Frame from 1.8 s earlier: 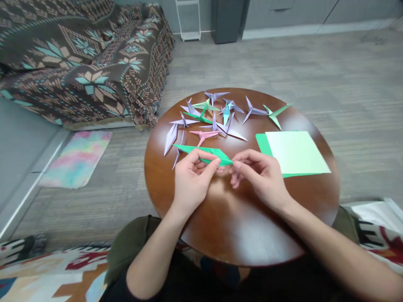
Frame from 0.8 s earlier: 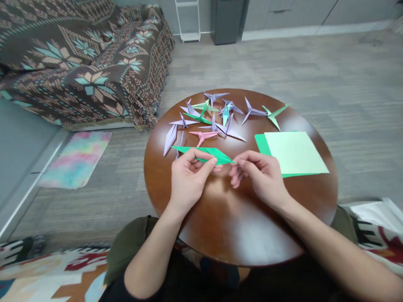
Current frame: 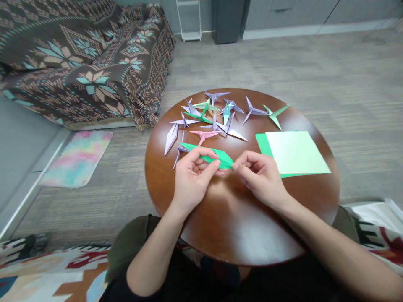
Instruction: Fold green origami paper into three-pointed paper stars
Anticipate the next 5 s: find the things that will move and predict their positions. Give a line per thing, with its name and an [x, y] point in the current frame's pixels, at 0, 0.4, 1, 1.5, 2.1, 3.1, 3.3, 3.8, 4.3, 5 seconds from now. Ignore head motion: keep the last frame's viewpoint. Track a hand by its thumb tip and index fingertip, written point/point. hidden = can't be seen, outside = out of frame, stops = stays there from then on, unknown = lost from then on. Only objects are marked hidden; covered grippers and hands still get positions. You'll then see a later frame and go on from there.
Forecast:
green folded origami paper: [212, 156] [213, 157] [208, 159] [199, 153] [216, 151] [206, 150] [211, 150] [216, 155] [219, 166] [228, 187]
left hand: [227, 161]/[216, 159] [225, 159]/[209, 157] [227, 161]/[205, 140] [212, 153]/[195, 140] [225, 159]/[200, 133] [209, 153]/[202, 150] [215, 155]/[198, 133] [226, 164]/[204, 133] [215, 162]/[217, 150] [234, 170]/[224, 171]
right hand: [231, 167]/[237, 174] [232, 166]/[238, 174] [230, 169]/[231, 171] [235, 168]/[237, 171] [228, 163]/[240, 160] [228, 169]/[234, 165] [223, 169]/[229, 164] [219, 175]/[230, 176] [228, 177]/[234, 180] [225, 174]/[228, 178]

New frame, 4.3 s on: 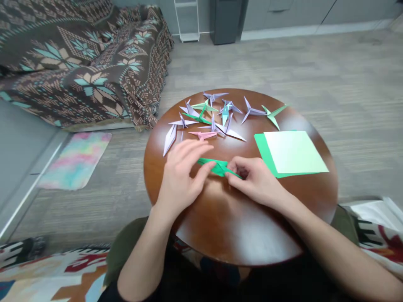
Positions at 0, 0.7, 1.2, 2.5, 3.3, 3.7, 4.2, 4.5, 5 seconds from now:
green folded origami paper: [218, 167] [227, 188] [228, 168] [224, 175] [221, 181] [226, 174] [224, 176] [224, 174] [229, 157]
left hand: [213, 163]/[215, 150] [233, 171]/[223, 171] [225, 164]/[218, 164] [219, 178]/[214, 179] [202, 183]/[203, 183] [225, 179]/[219, 179] [218, 174]/[213, 178] [216, 171]/[210, 174] [224, 164]/[226, 156]
right hand: [227, 177]/[233, 181] [223, 174]/[227, 178] [225, 166]/[227, 168] [221, 175]/[221, 182] [222, 183]/[223, 190] [222, 175]/[223, 182] [224, 177]/[226, 179] [225, 175]/[226, 176] [238, 164]/[227, 162]

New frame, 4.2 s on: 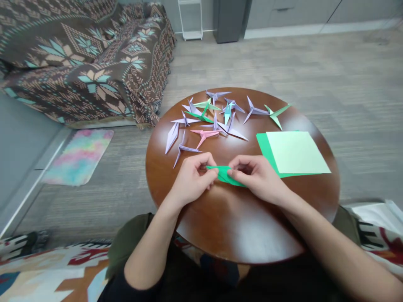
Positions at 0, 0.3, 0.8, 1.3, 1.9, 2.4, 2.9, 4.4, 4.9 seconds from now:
green folded origami paper: [225, 174] [225, 172] [231, 156] [230, 155] [234, 152] [236, 151] [238, 151] [230, 167] [230, 171]
left hand: [220, 172]/[214, 176] [218, 169]/[212, 173] [226, 163]/[228, 154] [226, 167]/[225, 164] [228, 164]/[220, 157] [226, 162]/[220, 148] [227, 164]/[222, 166] [236, 169]/[227, 168] [236, 163]/[224, 171]
right hand: [225, 176]/[228, 177] [226, 173]/[227, 174] [240, 162]/[229, 160] [231, 170]/[222, 168] [230, 165]/[231, 168] [231, 163]/[234, 163] [233, 161]/[237, 163] [229, 166]/[230, 166] [228, 167]/[228, 168]

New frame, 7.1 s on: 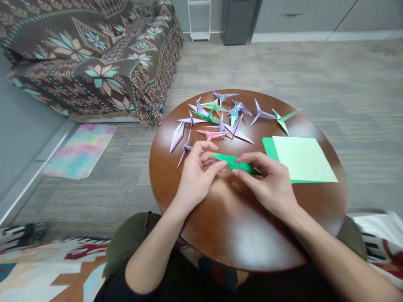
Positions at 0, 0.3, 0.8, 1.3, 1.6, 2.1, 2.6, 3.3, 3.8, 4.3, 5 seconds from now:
green folded origami paper: [236, 164] [240, 170] [239, 170] [239, 170] [234, 169] [237, 172] [237, 172] [233, 166] [233, 167] [234, 167] [226, 186]
left hand: [229, 163]/[216, 151] [229, 168]/[224, 165] [227, 167]/[223, 166] [231, 169]/[218, 164] [233, 169]/[223, 159] [224, 158]/[215, 154] [238, 171]/[230, 171] [234, 162]/[223, 167] [240, 170]/[230, 173] [242, 173]/[232, 177] [230, 165]/[224, 177]
right hand: [236, 171]/[237, 165] [232, 175]/[230, 172] [232, 174]/[231, 171] [233, 174]/[237, 168] [230, 174]/[234, 169] [231, 173]/[232, 179] [232, 175]/[232, 182] [229, 175]/[231, 182] [231, 171]/[231, 181] [227, 177]/[232, 183] [228, 176]/[232, 174]

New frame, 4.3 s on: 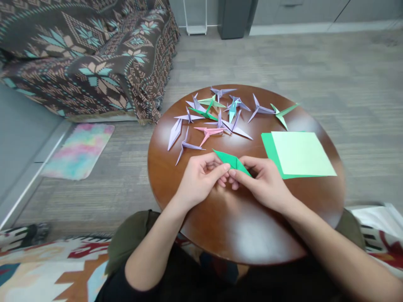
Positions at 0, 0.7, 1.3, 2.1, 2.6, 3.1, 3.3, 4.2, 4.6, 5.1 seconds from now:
green folded origami paper: [232, 164] [225, 183] [227, 173] [227, 177] [224, 179] stops
left hand: [240, 169]/[230, 173] [228, 161]/[222, 174] [234, 164]/[233, 172] [230, 176]/[229, 181] [226, 175]/[224, 182] [228, 172]/[232, 181] [228, 172]/[229, 184] [228, 174]/[226, 188] [231, 177]/[224, 189] [232, 178]/[224, 189]
right hand: [226, 174]/[230, 180] [226, 172]/[230, 171] [235, 162]/[238, 165] [227, 174]/[229, 176] [224, 175]/[227, 180] [230, 170]/[227, 173] [231, 168]/[226, 174] [227, 170]/[231, 180] [225, 177]/[228, 177] [230, 166]/[233, 181]

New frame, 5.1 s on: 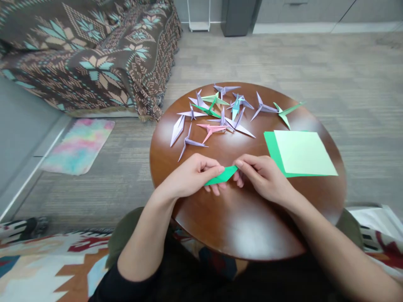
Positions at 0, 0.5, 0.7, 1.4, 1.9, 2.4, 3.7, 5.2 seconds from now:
left hand: [235, 175]/[227, 185] [236, 174]/[227, 173] [234, 172]/[227, 174] [235, 174]/[226, 175] [232, 175]/[228, 173] [225, 172]/[221, 172] [229, 168]/[223, 164] [230, 172]/[223, 168]
right hand: [233, 163]/[235, 178] [228, 171]/[230, 174] [229, 169]/[230, 174] [234, 169]/[232, 175] [232, 171]/[232, 177] [239, 164]/[241, 171] [232, 168]/[230, 165] [231, 173]/[230, 172]

